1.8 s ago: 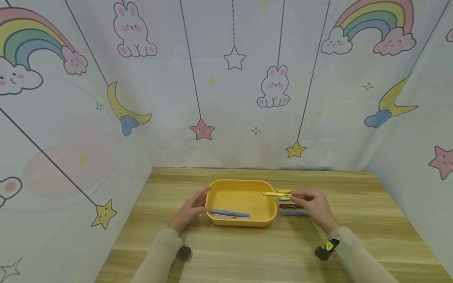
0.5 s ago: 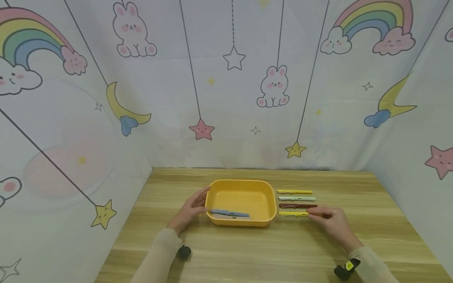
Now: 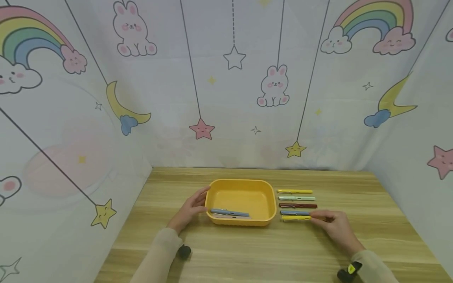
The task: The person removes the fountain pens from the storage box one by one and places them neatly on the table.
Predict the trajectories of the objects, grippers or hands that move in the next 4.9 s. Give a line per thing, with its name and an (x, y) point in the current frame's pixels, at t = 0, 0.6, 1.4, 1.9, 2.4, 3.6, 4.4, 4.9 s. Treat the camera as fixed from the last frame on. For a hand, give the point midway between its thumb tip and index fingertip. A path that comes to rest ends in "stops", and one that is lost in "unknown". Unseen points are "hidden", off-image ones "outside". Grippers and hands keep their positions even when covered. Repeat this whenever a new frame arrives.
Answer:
right hand: (304, 215) (304, 219) (303, 220) (302, 220) (303, 220) (285, 198) (244, 194) (234, 208)

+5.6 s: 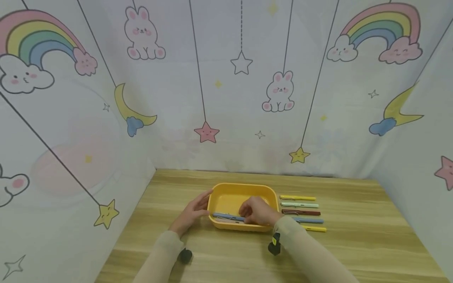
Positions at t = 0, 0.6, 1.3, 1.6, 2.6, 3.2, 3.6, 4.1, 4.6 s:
blue fountain pen: (232, 217) (232, 217) (233, 215) (233, 212) (233, 204) (235, 201) (239, 201) (244, 200) (251, 199)
right hand: (238, 217) (238, 216) (237, 212) (237, 209) (237, 201) (238, 199) (243, 199) (247, 198) (256, 198)

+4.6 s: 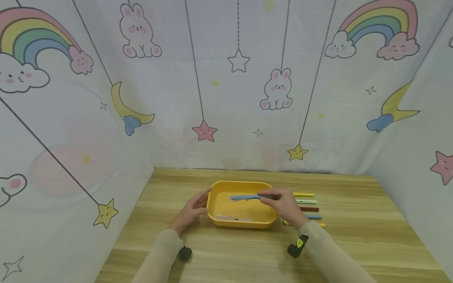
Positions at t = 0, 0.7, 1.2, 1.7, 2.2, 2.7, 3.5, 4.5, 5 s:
blue fountain pen: (250, 197) (274, 201) (289, 205) (301, 213) (309, 223) (309, 230) stops
right hand: (254, 196) (277, 199) (293, 205) (303, 212) (312, 220) (310, 228) (308, 233) stops

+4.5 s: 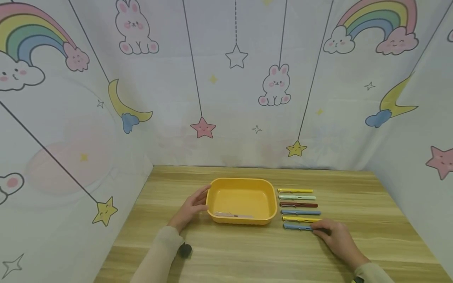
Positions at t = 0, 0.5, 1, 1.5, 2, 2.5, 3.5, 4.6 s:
blue fountain pen: (304, 228) (304, 226) (304, 227) (303, 227) (316, 233) stops
right hand: (306, 228) (306, 228) (306, 228) (307, 228) (305, 210) (288, 198) (246, 193) (235, 212)

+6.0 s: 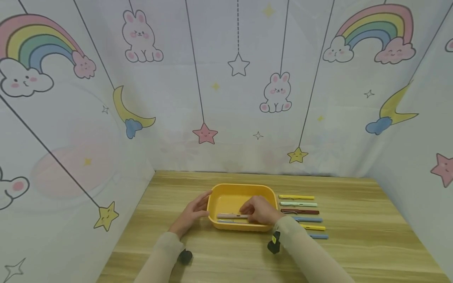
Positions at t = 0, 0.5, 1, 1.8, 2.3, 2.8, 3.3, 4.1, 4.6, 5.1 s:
pale pink fountain pen: (236, 216) (236, 216) (237, 208) (237, 198) (236, 198) (238, 199) (251, 199) (276, 205) (289, 211) (301, 219)
right hand: (240, 214) (241, 212) (237, 207) (237, 198) (239, 196) (241, 197) (254, 198) (279, 204) (293, 211) (304, 218)

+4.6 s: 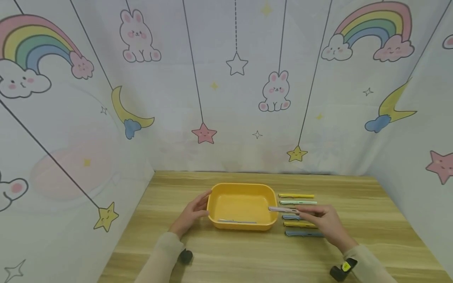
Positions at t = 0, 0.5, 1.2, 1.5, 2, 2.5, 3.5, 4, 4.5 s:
pale pink fountain pen: (289, 210) (300, 217) (308, 234) (310, 238) (310, 242) stops
right hand: (293, 209) (304, 217) (313, 231) (314, 235) (313, 240) (309, 244) stops

